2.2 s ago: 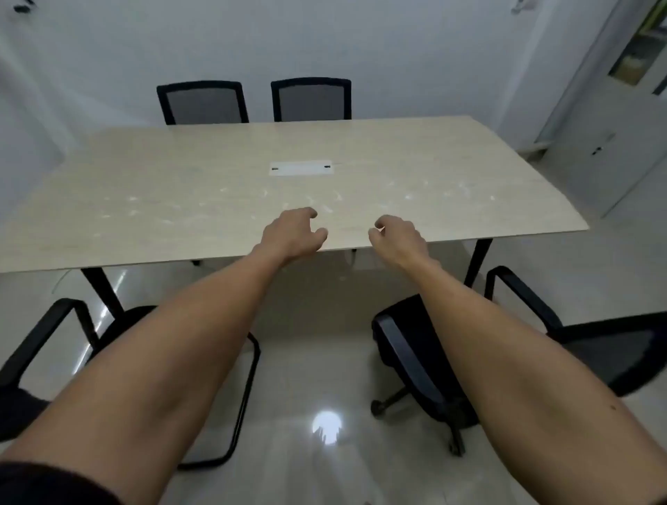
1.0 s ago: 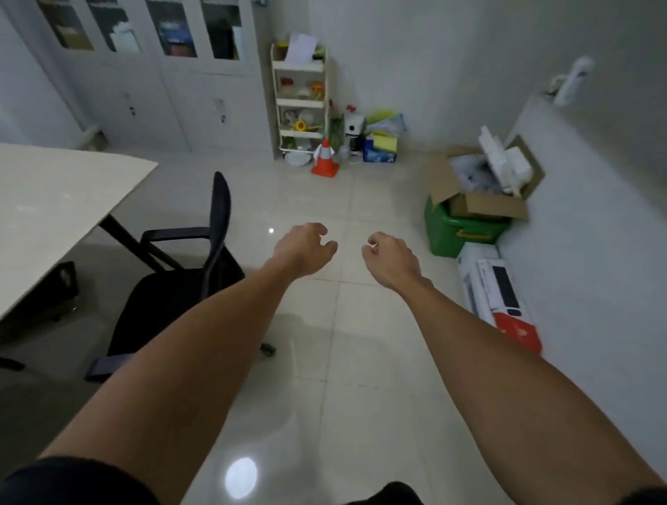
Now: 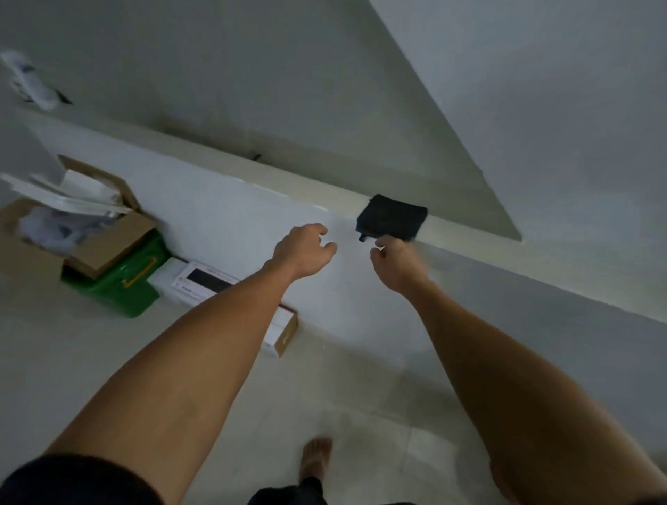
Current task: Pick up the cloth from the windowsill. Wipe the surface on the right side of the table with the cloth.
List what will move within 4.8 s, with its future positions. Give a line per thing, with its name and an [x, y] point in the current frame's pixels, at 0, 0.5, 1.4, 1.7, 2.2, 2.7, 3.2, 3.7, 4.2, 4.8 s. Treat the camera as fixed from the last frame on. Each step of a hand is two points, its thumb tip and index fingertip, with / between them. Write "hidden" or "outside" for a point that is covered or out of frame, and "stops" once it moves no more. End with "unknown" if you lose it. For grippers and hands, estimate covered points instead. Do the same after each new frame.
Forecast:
dark gray folded cloth: [392, 219] [392, 219] [392, 225] [395, 213] [375, 208] [295, 256] [36, 427] hidden hidden hidden
left hand: [334, 244]/[324, 230] [378, 202]/[376, 195] [380, 199]/[383, 198] [375, 190]/[381, 180] [352, 183]/[352, 188] [257, 236]/[255, 240] outside unknown
right hand: [376, 248]/[375, 246] [417, 214]/[416, 221] [424, 212]/[424, 210] [424, 200]/[426, 196] [404, 190]/[404, 192] [318, 219]/[323, 221] [32, 370]/[51, 361] unknown

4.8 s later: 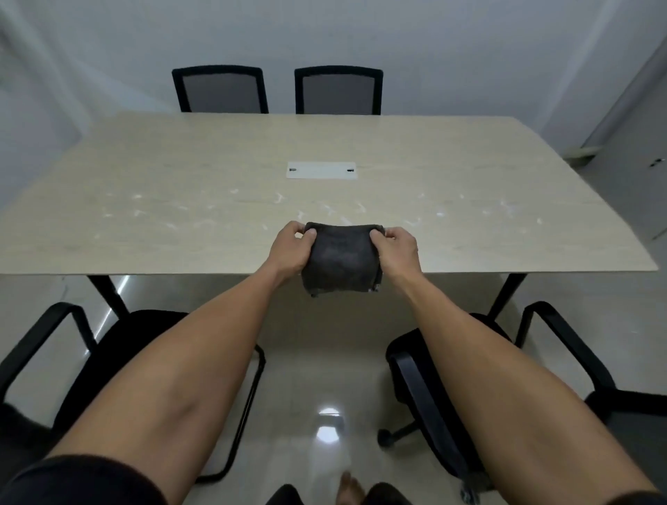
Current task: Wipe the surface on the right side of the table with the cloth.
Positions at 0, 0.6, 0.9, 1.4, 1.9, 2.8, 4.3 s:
dark gray folded cloth: [342, 258] [342, 203] [345, 181] [377, 181] [458, 202] [501, 241] [516, 218]
left hand: [311, 229]/[311, 236] [320, 179]/[319, 185] [326, 157]/[326, 162] [363, 156]/[362, 162] [449, 175]/[446, 182] [471, 228]/[472, 219] [472, 227]/[470, 211]
right hand: [376, 233]/[376, 242] [369, 180]/[369, 190] [371, 162]/[370, 172] [403, 174]/[402, 175] [489, 197]/[488, 199] [494, 228]/[513, 230] [505, 211]/[515, 207]

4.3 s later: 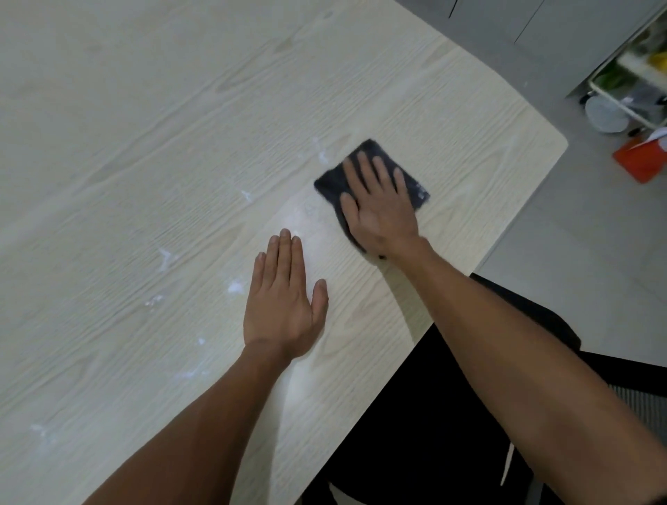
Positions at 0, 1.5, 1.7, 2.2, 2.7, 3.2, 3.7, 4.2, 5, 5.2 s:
dark gray folded cloth: [371, 193] [398, 147] [334, 116] [349, 112] [351, 144] [352, 184] [351, 135] [330, 199] [287, 178] [289, 232]
left hand: [317, 279]/[289, 238] [317, 279]/[289, 238] [316, 278]/[288, 238] [316, 279]/[289, 237] [317, 279]/[289, 238] [316, 280]/[288, 239] [317, 280]/[289, 240] [317, 280]/[288, 238] [269, 310]/[209, 270] [270, 312]/[210, 271]
right hand: [348, 193]/[354, 162] [374, 137]/[387, 112] [310, 113]/[315, 87] [321, 102]/[331, 78] [321, 138]/[330, 110] [330, 189]/[330, 159] [326, 134]/[331, 106] [306, 209]/[305, 176] [254, 184]/[256, 151] [269, 247]/[255, 214]

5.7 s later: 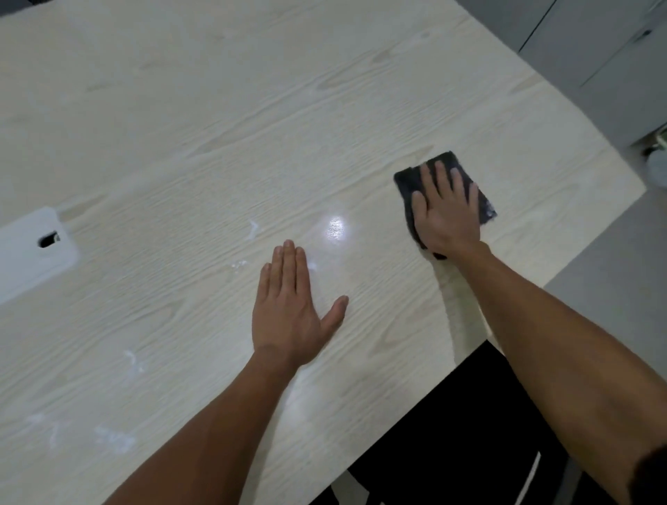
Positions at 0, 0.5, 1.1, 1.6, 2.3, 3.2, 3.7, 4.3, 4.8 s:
dark gray folded cloth: [444, 200] [468, 200] [400, 239] [330, 251] [318, 225] [314, 221] [346, 235] [411, 342] [196, 333]
left hand: [342, 294]/[293, 247] [343, 295]/[293, 247] [282, 349]/[217, 291] [274, 376]/[207, 322] [274, 375]/[209, 321] [273, 374]/[206, 319] [271, 375]/[204, 320] [270, 388]/[206, 326] [205, 444]/[134, 385]
right hand: [417, 191]/[427, 165] [442, 186]/[458, 161] [371, 228]/[393, 201] [298, 248]/[312, 214] [291, 223]/[300, 190] [283, 218]/[294, 184] [311, 227]/[331, 196] [386, 324]/[418, 299] [166, 356]/[167, 311]

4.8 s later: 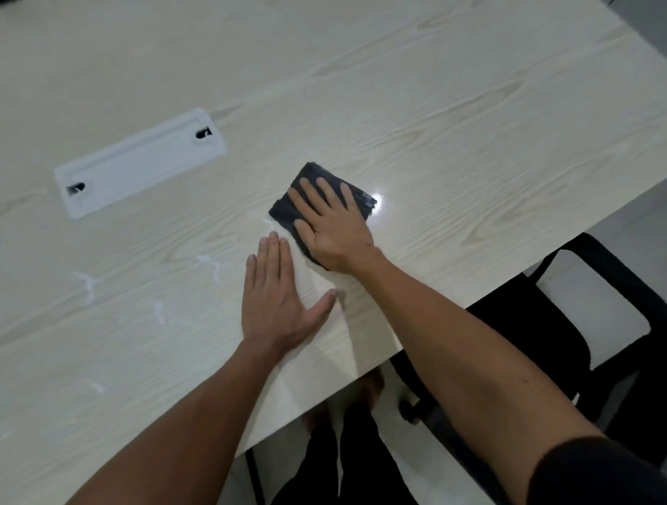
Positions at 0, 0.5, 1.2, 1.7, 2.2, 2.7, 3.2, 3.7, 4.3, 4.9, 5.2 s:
dark gray folded cloth: [321, 210] [302, 207] [288, 156] [256, 166] [239, 184] [361, 190] [396, 198] [242, 238] [231, 195] [303, 205] [195, 246]
left hand: [333, 286]/[278, 239] [296, 309]/[227, 277] [297, 306]/[228, 277] [294, 305]/[227, 276] [294, 305]/[227, 275] [293, 306]/[226, 278] [292, 309]/[222, 276] [245, 348]/[176, 317] [245, 347]/[177, 317] [241, 346]/[172, 317] [207, 371]/[130, 347]
right hand: [301, 221]/[297, 192] [285, 221]/[275, 193] [260, 160]/[263, 131] [226, 173]/[228, 143] [212, 195]/[209, 166] [337, 178]/[361, 156] [371, 193]/[380, 165] [212, 247]/[225, 212] [205, 206]/[202, 176] [273, 200]/[295, 174] [159, 251]/[174, 215]

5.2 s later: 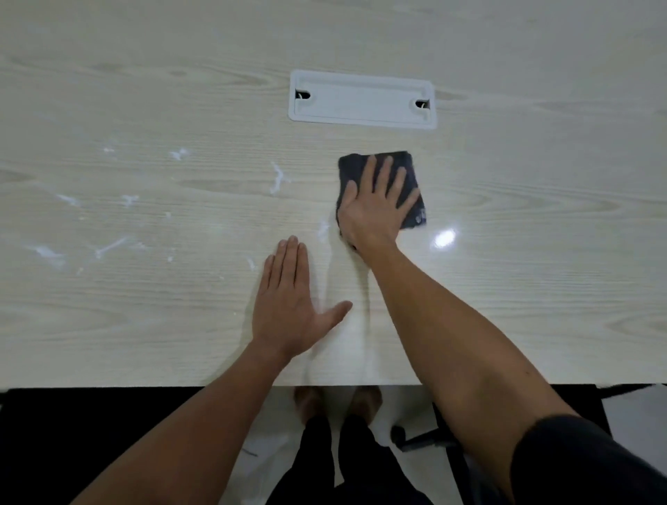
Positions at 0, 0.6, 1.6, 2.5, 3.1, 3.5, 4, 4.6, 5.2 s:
dark gray folded cloth: [380, 195] [395, 227] [399, 171] [330, 161] [300, 186] [462, 245] [405, 246] [334, 275] [337, 321]
left hand: [346, 301]/[294, 245] [346, 302]/[294, 248] [346, 302]/[294, 247] [345, 300]/[294, 247] [346, 298]/[294, 247] [339, 311]/[289, 255] [334, 349]/[285, 291] [331, 362]/[285, 300] [310, 346]/[285, 297]
right hand: [355, 183]/[378, 160] [369, 211]/[405, 197] [375, 158]/[398, 137] [311, 169]/[303, 143] [282, 198]/[273, 172] [439, 226]/[470, 215] [386, 248]/[386, 218] [316, 292]/[304, 260] [304, 343]/[305, 301]

